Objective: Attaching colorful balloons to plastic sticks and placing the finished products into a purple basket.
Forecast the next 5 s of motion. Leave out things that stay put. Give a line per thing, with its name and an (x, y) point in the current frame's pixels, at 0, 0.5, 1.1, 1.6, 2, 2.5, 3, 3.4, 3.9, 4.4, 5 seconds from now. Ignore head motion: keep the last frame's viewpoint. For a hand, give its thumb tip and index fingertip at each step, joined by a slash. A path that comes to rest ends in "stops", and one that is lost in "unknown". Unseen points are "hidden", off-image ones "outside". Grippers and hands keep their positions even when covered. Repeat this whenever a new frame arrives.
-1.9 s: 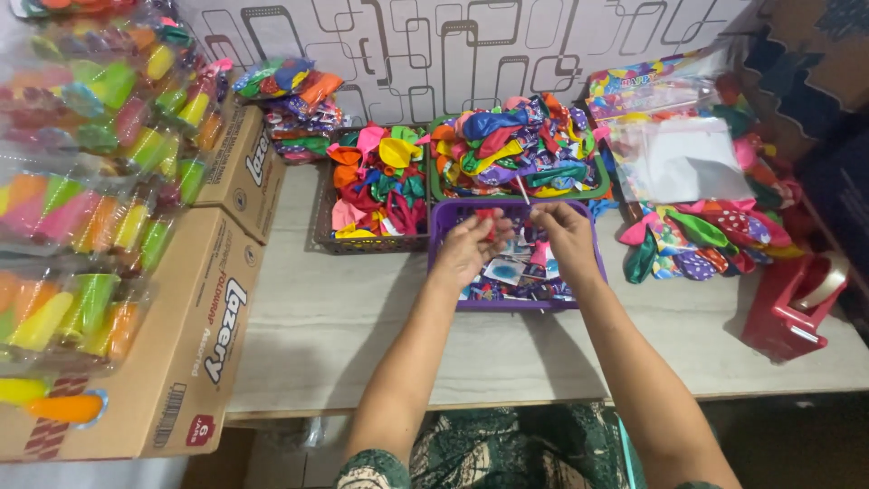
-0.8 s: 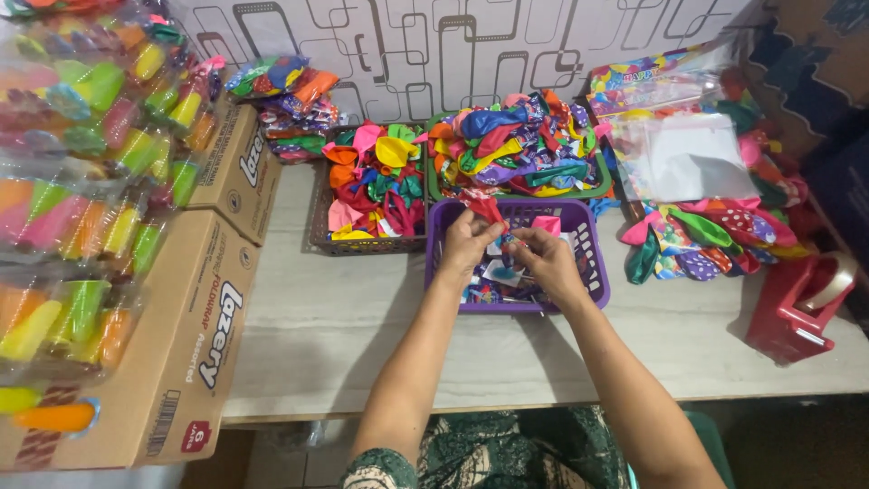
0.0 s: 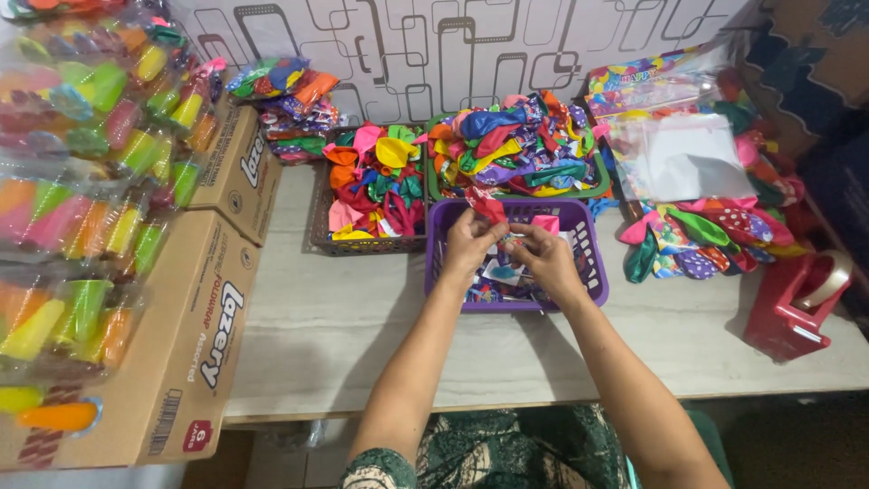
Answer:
red balloon with white print: (486, 206) (491, 206) (499, 207) (524, 198) (526, 199) (518, 199) (517, 198) (489, 238) (514, 183) (526, 100) (512, 104)
white plastic stick with paper label: (509, 236) (511, 237) (510, 243) (519, 242) (520, 236) (507, 237) (510, 242) (510, 258) (550, 193) (566, 116) hidden
left hand: (510, 225)/(495, 209) (517, 229)/(498, 213) (510, 234)/(506, 234) (512, 237)/(508, 232) (514, 238)/(510, 227) (501, 236)/(501, 229) (506, 232)/(495, 219) (462, 195)/(481, 215) (489, 186)/(486, 172) (527, 155)/(533, 106) (522, 148)/(515, 117)
right hand: (506, 249)/(511, 227) (511, 246)/(513, 230) (516, 245)/(517, 240) (522, 234)/(525, 232) (534, 228)/(537, 221) (525, 233)/(524, 229) (514, 243)/(513, 231) (504, 257)/(501, 244) (542, 193)/(552, 181) (568, 111)/(580, 104) (536, 138)/(530, 111)

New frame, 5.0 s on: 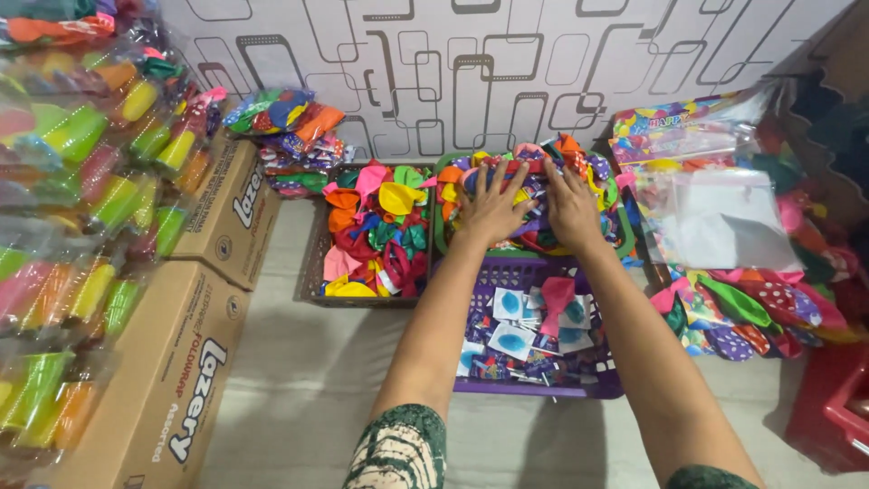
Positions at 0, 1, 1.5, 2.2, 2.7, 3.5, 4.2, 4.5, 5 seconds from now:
dark green balloon: hidden hidden hidden (491, 285) (498, 298) (482, 295) (496, 307) (490, 279) (484, 277)
white plastic stick with paper label: hidden hidden hidden (525, 298) (539, 285) (515, 279) (513, 273) (519, 286) (522, 292)
left hand: (533, 202)/(528, 166) (432, 218)/(436, 205) (418, 224)/(418, 221) (491, 295)/(493, 270) (524, 297)/(517, 280) (508, 297)/(500, 287) (501, 290)/(505, 279) (494, 285)/(492, 266) (486, 282)/(482, 262)
right hand: (549, 188)/(544, 159) (569, 198)/(569, 175) (510, 300)/(510, 293) (529, 304)/(529, 298) (544, 274)/(536, 270) (509, 302)/(514, 290) (509, 295)/(512, 288) (523, 308)/(523, 308) (527, 312)/(534, 310)

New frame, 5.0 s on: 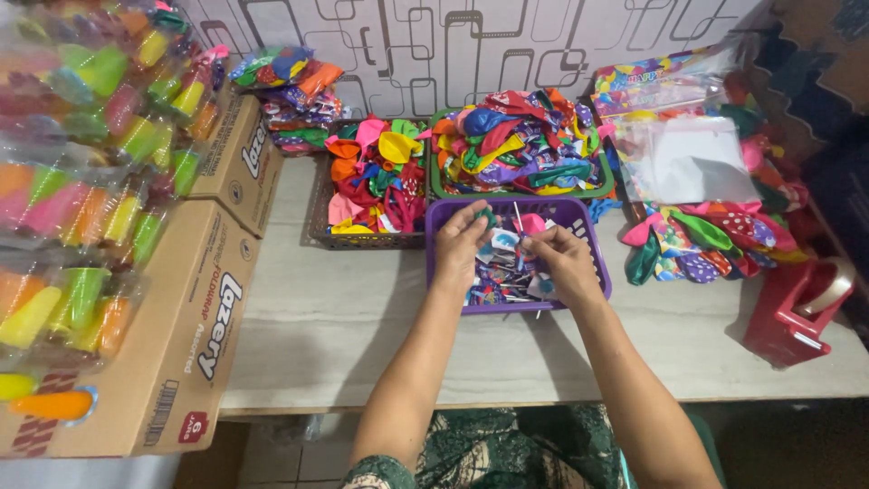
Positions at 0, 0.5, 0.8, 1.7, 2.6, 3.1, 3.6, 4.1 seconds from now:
dark green balloon: (485, 216) (489, 211) (498, 216) (502, 216) (506, 206) (510, 207) (507, 208) (519, 201)
white plastic stick with paper label: (520, 224) (511, 239) (514, 240) (516, 244) (512, 246) (516, 250) (516, 254) (505, 240)
left hand: (487, 220)/(483, 203) (497, 220)/(483, 195) (508, 232)/(491, 195) (510, 238)/(495, 189) (501, 239)/(488, 193) (515, 238)/(515, 235) (509, 245)/(509, 244) (516, 256)/(501, 228)

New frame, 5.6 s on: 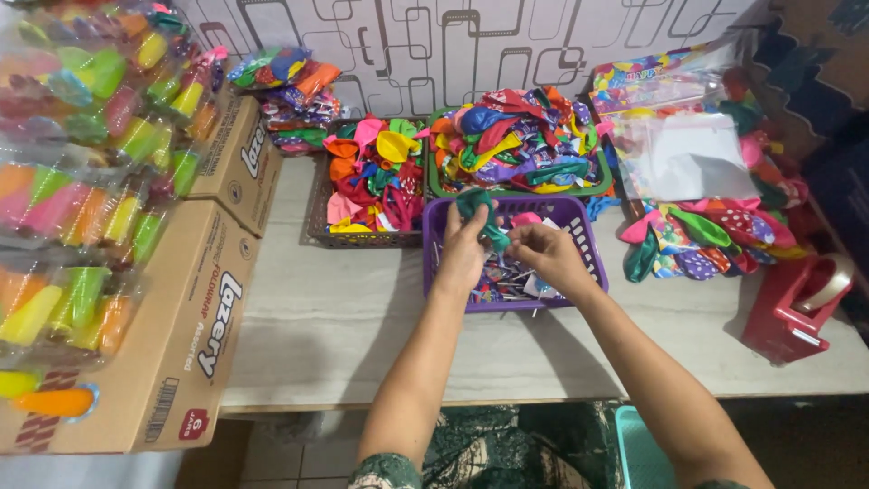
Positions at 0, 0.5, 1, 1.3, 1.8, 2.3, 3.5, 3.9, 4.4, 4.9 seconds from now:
dark green balloon: (479, 215) (481, 206) (522, 170) (535, 125) (500, 109) hidden (482, 134) stops
white plastic stick with paper label: (508, 247) (516, 224) (564, 178) (582, 138) (544, 108) hidden hidden hidden hidden hidden
white plastic stick with paper label: hidden hidden hidden hidden hidden hidden hidden (491, 242) (494, 207) (489, 208)
left hand: (488, 205)/(480, 197) (480, 207)/(482, 199) (499, 174)/(494, 159) (511, 152)/(511, 136) (481, 134)/(484, 108) (496, 143)/(503, 118) (482, 171)/(489, 158) (467, 225)/(468, 204) (483, 223)/(482, 217) (482, 225)/(485, 219)
right hand: (509, 248)/(507, 240) (528, 221)/(525, 221) (566, 174)/(571, 169) (586, 136)/(590, 135) (547, 105)/(551, 103) (525, 119)/(524, 105) (540, 158)/(523, 151) (497, 246)/(497, 239) (509, 221)/(522, 206) (493, 231)/(497, 210)

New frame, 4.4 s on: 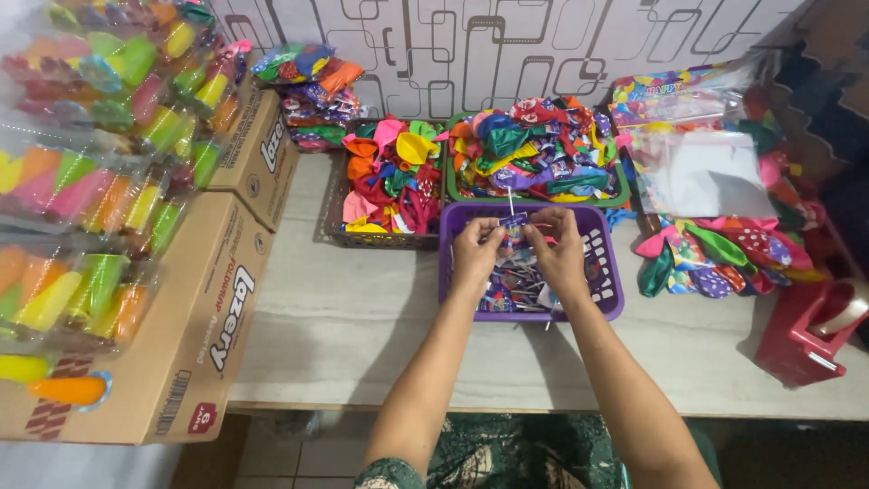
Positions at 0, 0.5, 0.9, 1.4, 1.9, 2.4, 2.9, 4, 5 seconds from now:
red polka-dot balloon: hidden hidden hidden hidden hidden hidden (473, 199) (495, 217) (498, 198)
white plastic stick with paper label: (512, 213) (507, 213) (518, 214) (519, 214) (482, 192) (474, 186) (484, 184) (525, 199) (514, 234)
left hand: (500, 229)/(498, 222) (499, 231)/(502, 225) (501, 223)/(497, 214) (505, 234)/(508, 226) (410, 203)/(413, 195) (418, 181)/(416, 179) (473, 206)/(476, 195) (503, 215)/(500, 211) (514, 215)/(499, 188)
right hand: (527, 228)/(541, 213) (510, 237)/(516, 216) (512, 236)/(518, 225) (508, 235)/(514, 219) (482, 208)/(485, 202) (478, 199)/(481, 196) (490, 199)/(491, 193) (528, 214)/(528, 210) (512, 239)/(515, 236)

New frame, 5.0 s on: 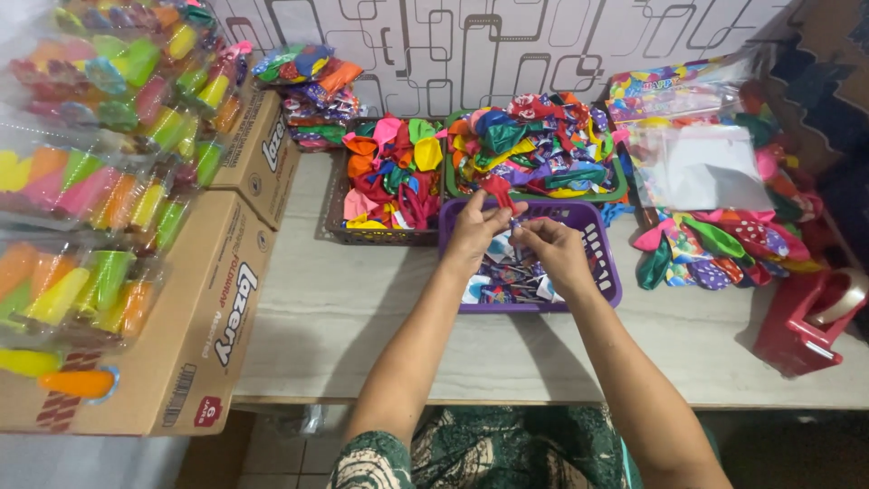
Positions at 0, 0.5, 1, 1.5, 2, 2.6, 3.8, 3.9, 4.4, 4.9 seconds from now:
red polka-dot balloon: (498, 192) (499, 195) (499, 200) (512, 193) (519, 194) (527, 189) (525, 185) (530, 188) (502, 229) (506, 204)
white plastic stick with paper label: (515, 227) (516, 226) (518, 226) (523, 230) (525, 232) (526, 241) (526, 233) (527, 235) (519, 251) (544, 223)
left hand: (515, 208)/(500, 182) (517, 216)/(496, 184) (519, 222)/(503, 201) (516, 228)/(514, 218) (525, 224)/(520, 222) (519, 226)/(518, 228) (525, 223)/(520, 213) (529, 225)/(524, 216) (499, 175)/(498, 176) (491, 179)/(486, 179)
right hand: (513, 232)/(516, 229) (514, 232)/(517, 225) (514, 234)/(524, 213) (522, 228)/(527, 224) (525, 229)/(528, 231) (529, 222)/(528, 227) (542, 226)/(548, 228) (538, 225)/(543, 224) (518, 256)/(514, 245) (535, 227)/(538, 210)

